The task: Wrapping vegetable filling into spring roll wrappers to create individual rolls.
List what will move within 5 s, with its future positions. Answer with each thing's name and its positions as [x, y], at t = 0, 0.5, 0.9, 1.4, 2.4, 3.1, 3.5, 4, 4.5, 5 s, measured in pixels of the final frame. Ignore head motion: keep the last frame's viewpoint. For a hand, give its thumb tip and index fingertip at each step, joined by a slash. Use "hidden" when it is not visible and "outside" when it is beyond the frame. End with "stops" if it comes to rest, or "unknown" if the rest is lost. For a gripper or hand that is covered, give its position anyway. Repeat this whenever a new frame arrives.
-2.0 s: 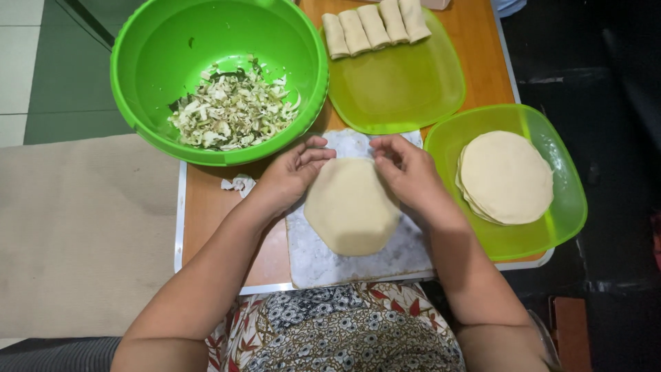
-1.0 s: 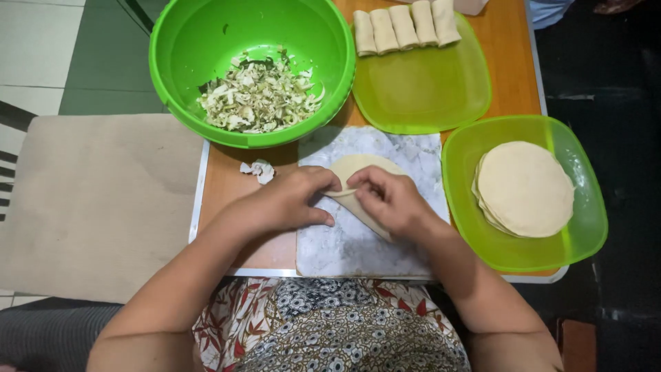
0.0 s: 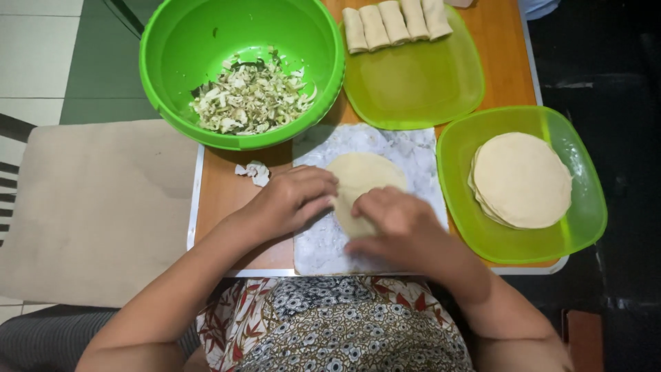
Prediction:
round spring roll wrapper: [367, 191] [385, 182] [378, 173] [361, 182] [362, 184] [366, 185] [367, 191] [365, 191] [366, 192] [364, 170]
left hand: [330, 206]/[331, 195] [349, 177]/[349, 171] [339, 162]/[342, 155] [322, 195]/[326, 176] [331, 161]/[335, 141] [338, 157]/[342, 142] [361, 150]/[355, 147] [361, 152]/[366, 134] [361, 142]/[365, 131] [324, 182]/[331, 177]
right hand: [352, 247]/[357, 221] [418, 190]/[411, 181] [421, 163]/[413, 162] [399, 181]/[393, 165] [386, 153]/[393, 144] [400, 145]/[402, 137] [381, 150]/[385, 147] [385, 152]/[389, 140] [388, 147]/[387, 139] [341, 218]/[341, 205]

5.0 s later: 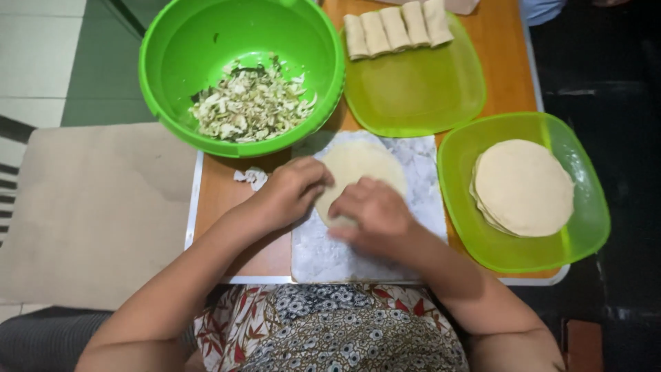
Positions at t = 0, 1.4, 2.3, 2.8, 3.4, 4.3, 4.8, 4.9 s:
round spring roll wrapper: [359, 178] [336, 186] stops
left hand: [320, 189]/[326, 184] [203, 111]/[196, 95] [286, 143]/[288, 132] [290, 146]/[297, 128] [289, 146]/[292, 133] stops
right hand: [336, 226]/[336, 213] [302, 104]/[302, 97] [246, 125]/[220, 106] [191, 97]/[208, 92] [232, 85]/[238, 80] [252, 93]/[243, 98] [257, 80]/[231, 75] [256, 104]/[233, 106]

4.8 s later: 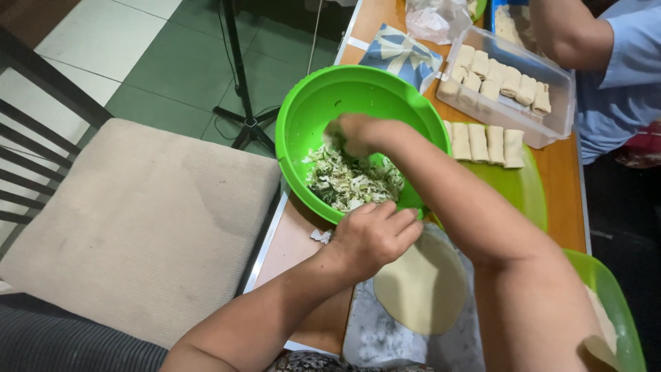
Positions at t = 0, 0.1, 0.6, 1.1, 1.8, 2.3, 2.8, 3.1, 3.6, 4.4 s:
pinch of shredded vegetable filling: hidden hidden hidden hidden [387, 172] [387, 160] [427, 160] [455, 251] [417, 283] [417, 283]
left hand: [403, 239]/[413, 225] [402, 236]/[412, 224] [418, 247]/[432, 232] [427, 260]/[444, 254] [425, 261]/[442, 254] [425, 260]/[441, 253] [423, 266]/[440, 258] [432, 264]/[432, 255] [416, 266]/[423, 260] [404, 293]/[411, 279]
right hand: [353, 146]/[329, 132] [349, 169]/[322, 160] [393, 141]/[387, 136] [388, 147]/[390, 136] [393, 205]/[378, 168] [391, 172]/[388, 157] [429, 171]/[423, 163] [455, 261]/[447, 252] [414, 292]/[418, 282] [428, 295]/[433, 288]

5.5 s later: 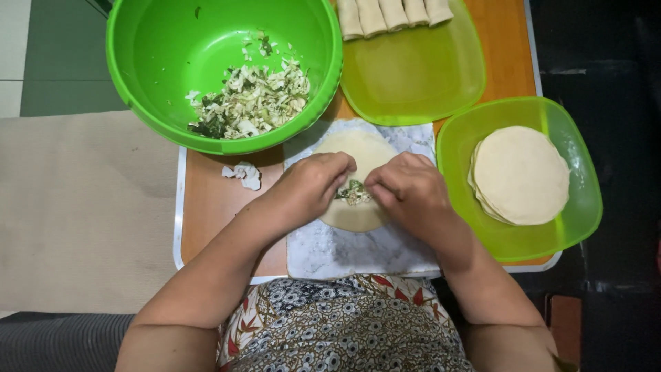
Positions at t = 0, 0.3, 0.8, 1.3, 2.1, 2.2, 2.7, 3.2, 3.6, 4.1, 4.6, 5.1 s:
round spring roll wrapper: [355, 176] [355, 176] [355, 176] [352, 174] [350, 168] [352, 167] [349, 164] [352, 167] [352, 167] [350, 160] [345, 158] [343, 158]
left hand: [346, 179]/[347, 173] [347, 180]/[355, 169] [343, 185]/[349, 180] [340, 203]/[346, 190] [339, 178]/[345, 173] [342, 179]/[349, 172] [351, 211]/[373, 202] [361, 221]/[374, 201] [366, 230]/[376, 201] [375, 206]/[382, 164] [364, 182]/[375, 150] [360, 178]/[373, 154]
right hand: [371, 185]/[370, 182] [364, 186]/[364, 184] [357, 234]/[361, 227] [353, 227]/[355, 222] [359, 180]/[360, 177] [360, 180]/[360, 176] [367, 183]/[363, 174] [396, 222]/[390, 203] [390, 207]/[391, 200] [386, 207]/[379, 188] [374, 216]/[366, 200] [369, 212]/[356, 193]

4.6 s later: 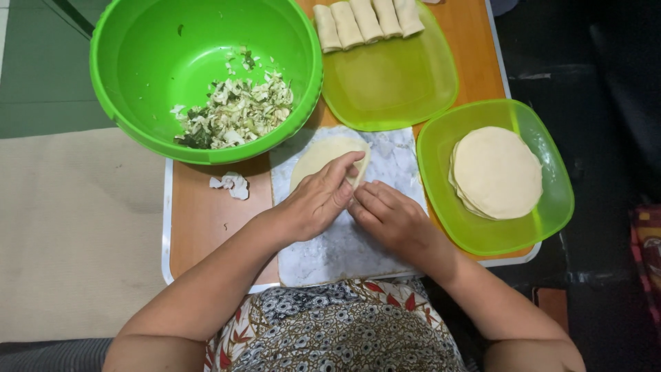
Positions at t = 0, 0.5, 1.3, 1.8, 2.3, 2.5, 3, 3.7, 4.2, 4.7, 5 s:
round spring roll wrapper: [330, 162] [328, 162] [325, 171] [325, 174] [321, 173] [322, 173] [320, 173] [324, 169] [326, 171] [335, 168] [335, 169]
left hand: [350, 184]/[359, 154] [345, 181]/[357, 157] [360, 238]/[351, 219] [361, 237]/[349, 224] [358, 235]/[347, 219] [359, 235]/[351, 216] [357, 233]/[351, 215] [292, 190]/[288, 179] [295, 200]/[296, 194] [324, 214]/[326, 204] [325, 215]/[334, 203]
right hand: [363, 218]/[353, 202] [358, 214]/[343, 196] [370, 206]/[360, 172] [363, 148]/[345, 136] [356, 158]/[356, 155] [345, 169]/[345, 162] [342, 175]/[341, 168] [326, 211]/[315, 197] [326, 216]/[315, 199] [345, 195]/[342, 183] [349, 192]/[346, 176]

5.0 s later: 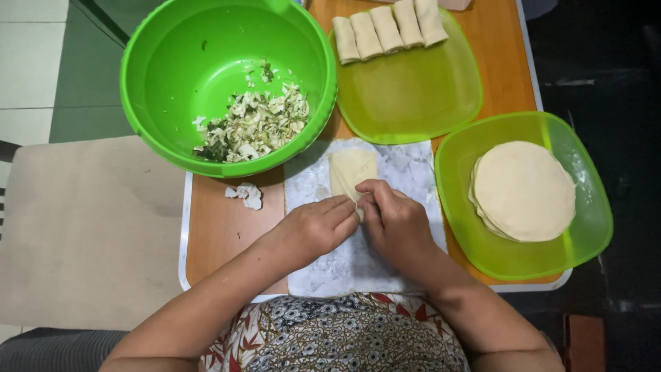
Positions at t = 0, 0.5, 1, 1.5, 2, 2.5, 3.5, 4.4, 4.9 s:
round spring roll wrapper: [352, 179] [355, 181] [355, 184] [355, 186] [358, 179] [355, 172] [357, 160] [355, 160] [344, 166]
left hand: [341, 225]/[350, 213] [348, 226]/[356, 217] [350, 219]/[351, 202] [343, 240]/[347, 207] [347, 190]/[349, 181] [347, 174]/[350, 168] [346, 157]/[348, 149] [349, 159]/[350, 146] [337, 153]/[353, 145]
right hand: [365, 203]/[363, 187] [366, 207]/[351, 186] [363, 205]/[359, 195] [370, 236]/[359, 210] [368, 194]/[364, 180] [370, 175]/[362, 166] [371, 157]/[376, 146] [370, 152]/[373, 141] [359, 193]/[352, 157]

